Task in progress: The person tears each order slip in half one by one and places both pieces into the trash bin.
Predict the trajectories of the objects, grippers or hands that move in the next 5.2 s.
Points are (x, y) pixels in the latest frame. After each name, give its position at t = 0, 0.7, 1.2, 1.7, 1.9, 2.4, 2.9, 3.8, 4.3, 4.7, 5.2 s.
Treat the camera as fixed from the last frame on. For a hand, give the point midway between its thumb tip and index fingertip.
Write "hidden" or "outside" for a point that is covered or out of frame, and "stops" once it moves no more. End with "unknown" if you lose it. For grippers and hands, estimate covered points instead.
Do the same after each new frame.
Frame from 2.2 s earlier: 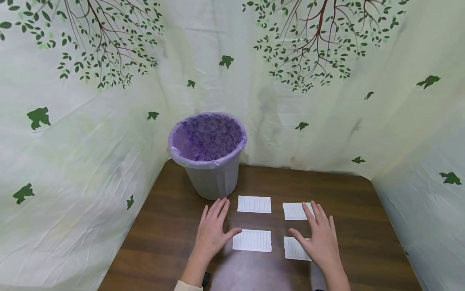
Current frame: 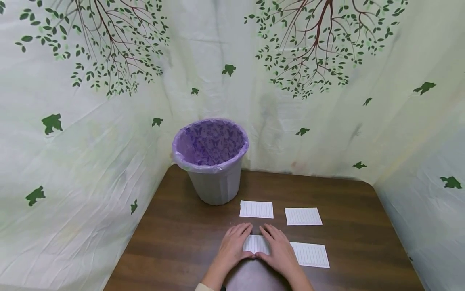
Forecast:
left hand: (246, 240) (247, 238) (247, 240) (247, 240) (248, 241) (247, 243) (247, 244) (249, 235) (253, 232) stops
right hand: (251, 240) (251, 240) (251, 240) (250, 241) (251, 241) (250, 241) (250, 243) (252, 238) (253, 233) (255, 233) (257, 231)

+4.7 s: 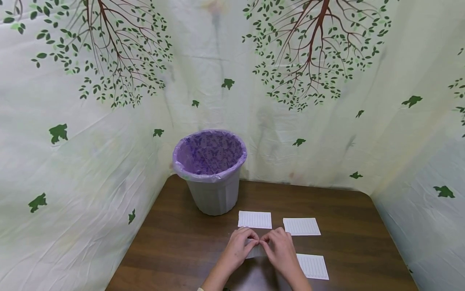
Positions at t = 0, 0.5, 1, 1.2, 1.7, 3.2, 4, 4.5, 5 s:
white lined paper slip: (258, 251) (260, 249) (262, 248) (262, 248) (263, 248) (271, 258) (272, 258) (274, 257) (278, 254)
left hand: (252, 241) (253, 239) (255, 240) (256, 240) (256, 241) (259, 248) (257, 251) (256, 249) (252, 245)
right hand: (254, 242) (255, 240) (256, 241) (257, 242) (257, 243) (262, 244) (264, 244) (265, 242) (268, 240)

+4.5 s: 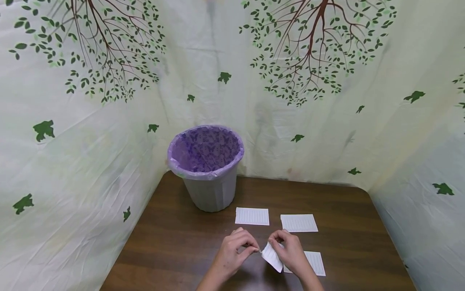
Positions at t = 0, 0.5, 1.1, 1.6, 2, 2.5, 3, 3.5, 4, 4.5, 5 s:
white lined paper slip: (271, 256) (275, 252) (273, 240) (265, 216) (260, 206) (259, 192) (251, 176) (238, 159) (231, 150) (223, 148) (221, 156)
torn half of lined paper slip: hidden (249, 250) (241, 240) (229, 216) (225, 207) (218, 191) (213, 174) (209, 163) (206, 155) (204, 153) (205, 160)
left hand: (253, 249) (249, 245) (238, 232) (224, 210) (219, 200) (213, 185) (208, 167) (203, 153) (200, 146) (199, 146) (200, 151)
right hand: (263, 240) (265, 238) (266, 229) (258, 207) (252, 195) (250, 181) (242, 164) (230, 149) (223, 138) (214, 137) (211, 146)

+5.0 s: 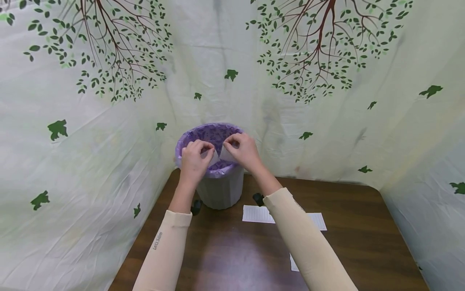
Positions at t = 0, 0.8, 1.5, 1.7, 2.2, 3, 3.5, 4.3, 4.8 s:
left hand: (207, 149) (208, 151) (212, 152) (216, 155) (226, 168) (240, 180) (245, 188) (248, 201) (251, 202)
right hand: (218, 144) (216, 147) (219, 148) (224, 150) (243, 159) (262, 176) (264, 190) (262, 201) (260, 202)

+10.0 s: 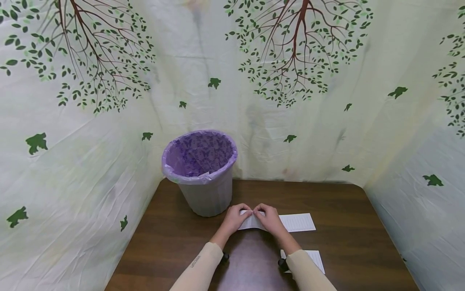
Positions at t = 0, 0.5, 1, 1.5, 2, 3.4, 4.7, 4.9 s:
white lined paper slip: (252, 221) (254, 218) (254, 218) (256, 222) (258, 226) (263, 237) (268, 237) (269, 237)
left hand: (245, 211) (246, 208) (246, 208) (249, 212) (251, 217) (253, 227) (253, 234) (252, 233)
right hand: (247, 212) (249, 208) (248, 209) (251, 213) (253, 218) (254, 223) (259, 224) (260, 224)

